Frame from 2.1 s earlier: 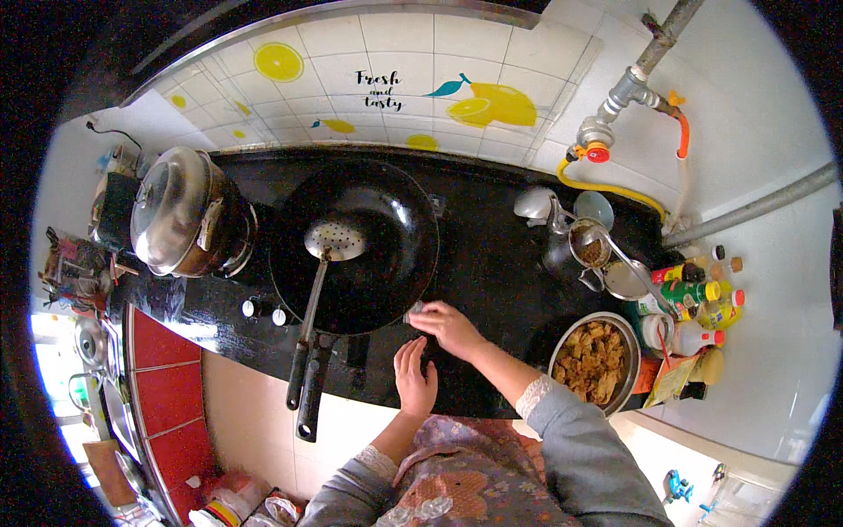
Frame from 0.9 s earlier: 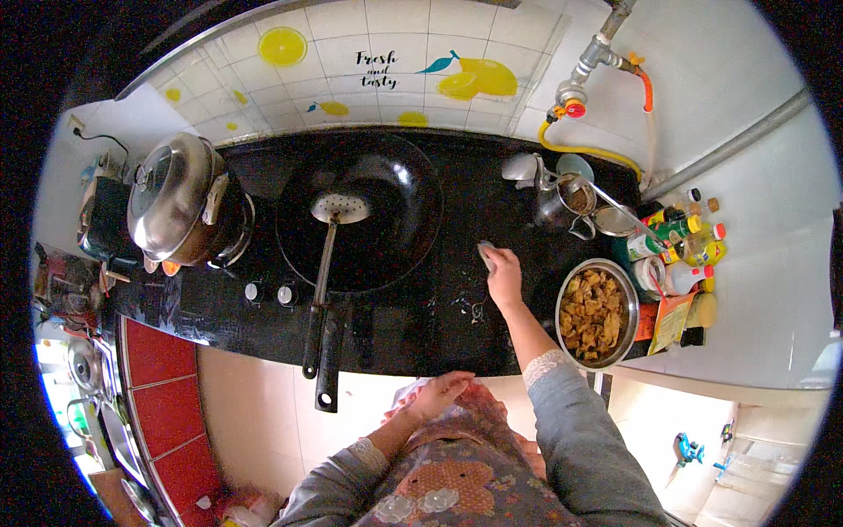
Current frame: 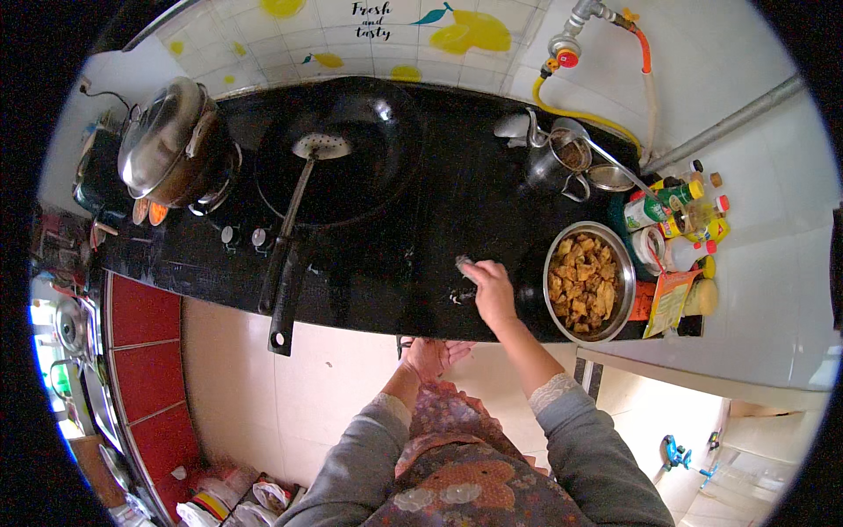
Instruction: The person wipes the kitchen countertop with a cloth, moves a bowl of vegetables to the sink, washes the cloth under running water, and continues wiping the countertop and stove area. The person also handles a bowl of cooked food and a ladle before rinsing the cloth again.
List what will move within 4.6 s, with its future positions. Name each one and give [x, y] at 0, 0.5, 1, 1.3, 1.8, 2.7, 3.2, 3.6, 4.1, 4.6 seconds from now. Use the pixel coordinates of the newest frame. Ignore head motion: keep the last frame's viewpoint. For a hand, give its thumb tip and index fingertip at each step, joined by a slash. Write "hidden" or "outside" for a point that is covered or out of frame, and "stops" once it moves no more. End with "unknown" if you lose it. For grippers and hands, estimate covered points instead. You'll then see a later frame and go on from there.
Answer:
small grey cloth: [464, 265] [428, 340] [438, 315] [403, 346] [368, 333] [306, 291] [284, 314] [253, 341] [187, 379] [156, 417]
left hand: [435, 324]/[464, 334] [430, 328]/[444, 327] [428, 327]/[445, 329] [409, 334]/[432, 335] [346, 338]/[363, 336] [316, 316]/[327, 308] [302, 316]/[309, 313] [250, 341]/[257, 338] [185, 399]/[186, 380] [159, 439]/[154, 422]
right hand: [481, 281]/[468, 268] [447, 344]/[432, 336] [452, 337]/[440, 322] [414, 362]/[405, 349] [377, 337]/[375, 315] [321, 300]/[309, 293] [300, 325]/[284, 314] [261, 344]/[251, 331] [191, 375]/[179, 365] [156, 415]/[151, 410]

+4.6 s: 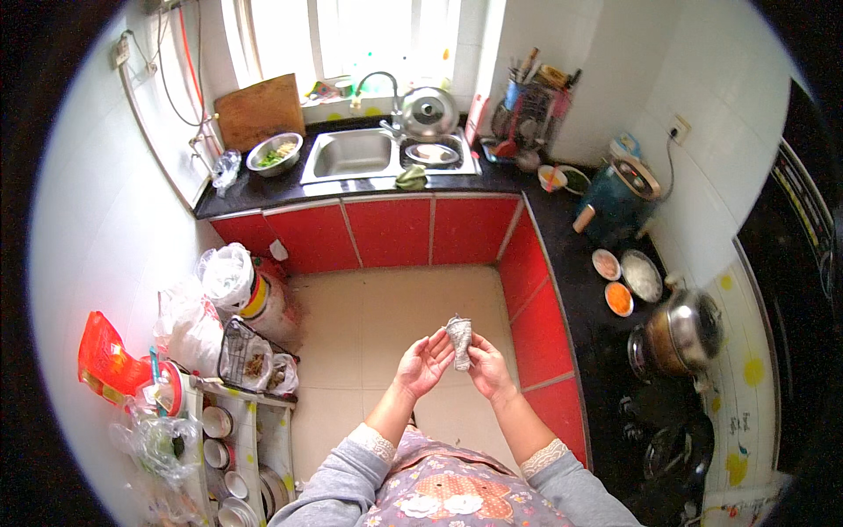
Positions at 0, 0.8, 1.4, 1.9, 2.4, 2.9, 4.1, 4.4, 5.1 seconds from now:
small grey cloth: [460, 341] [374, 216] [367, 159] [382, 184] [393, 176] [366, 151] [347, 149] stops
left hand: [426, 338]/[444, 330] [350, 222]/[362, 214] [345, 165]/[354, 162] [359, 185]/[361, 186] [365, 180]/[367, 183] [356, 148]/[362, 152] [347, 150]/[349, 153] [345, 152]/[348, 154] [341, 155]/[345, 158]
right hand: [469, 347]/[465, 332] [381, 215]/[376, 214] [372, 156]/[369, 157] [384, 182]/[387, 182] [395, 173]/[394, 175] [385, 138]/[387, 133] [352, 145]/[354, 145] [361, 145]/[363, 145] [364, 146]/[365, 145]

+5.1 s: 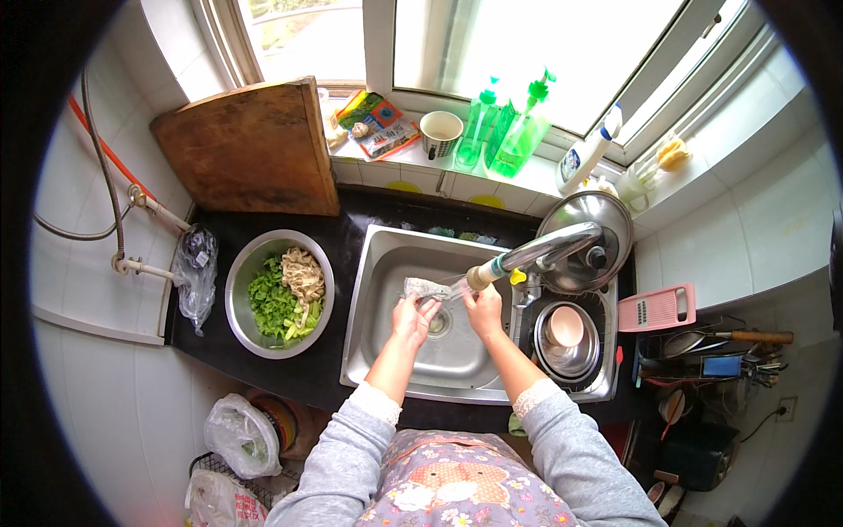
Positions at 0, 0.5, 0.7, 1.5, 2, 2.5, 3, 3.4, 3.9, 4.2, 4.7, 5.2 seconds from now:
small grey cloth: [428, 290] [439, 292] [443, 292] [447, 294] [441, 295] [440, 283] [440, 289] [440, 294] [432, 284] [440, 289] [451, 292] [462, 295]
left hand: [412, 290]/[417, 289] [425, 292]/[434, 292] [426, 289]/[435, 294] [431, 287]/[444, 303] [413, 287]/[422, 276] [427, 280]/[443, 287] [430, 277]/[453, 283] [422, 281]/[435, 283] [415, 274]/[430, 273] [424, 285]/[432, 286] [447, 276]/[462, 278] [448, 276]/[460, 278]
right hand: [461, 291]/[463, 286] [459, 293]/[462, 291] [453, 286]/[447, 290] [457, 282]/[459, 286] [453, 291]/[449, 290] [437, 288]/[437, 287] [431, 285]/[438, 293] [445, 285]/[452, 296] [441, 294]/[441, 283] [449, 282]/[450, 273] [456, 285]/[461, 284] [499, 312]/[497, 308]

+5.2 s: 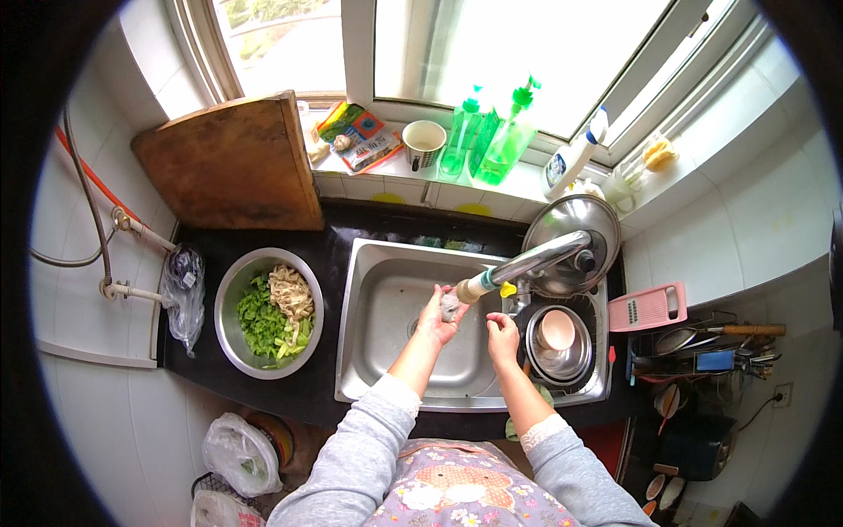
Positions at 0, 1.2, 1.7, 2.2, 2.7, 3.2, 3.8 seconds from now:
small grey cloth: [450, 306] [471, 368] [507, 389] stops
green towel: [518, 422] [518, 422] [518, 422] [558, 419] [497, 395] [568, 427] outside
left hand: [436, 286]/[447, 288] [441, 342]/[462, 351] [467, 365]/[468, 363] [488, 369]/[491, 367] [490, 349]/[498, 354] [527, 380]/[532, 386] [562, 457]/[573, 464]
right hand: [488, 319]/[486, 316] [474, 370]/[476, 358] [505, 392]/[511, 373] [541, 392]/[542, 387] [500, 359]/[489, 346] [557, 391]/[543, 379] [577, 500]/[584, 481]

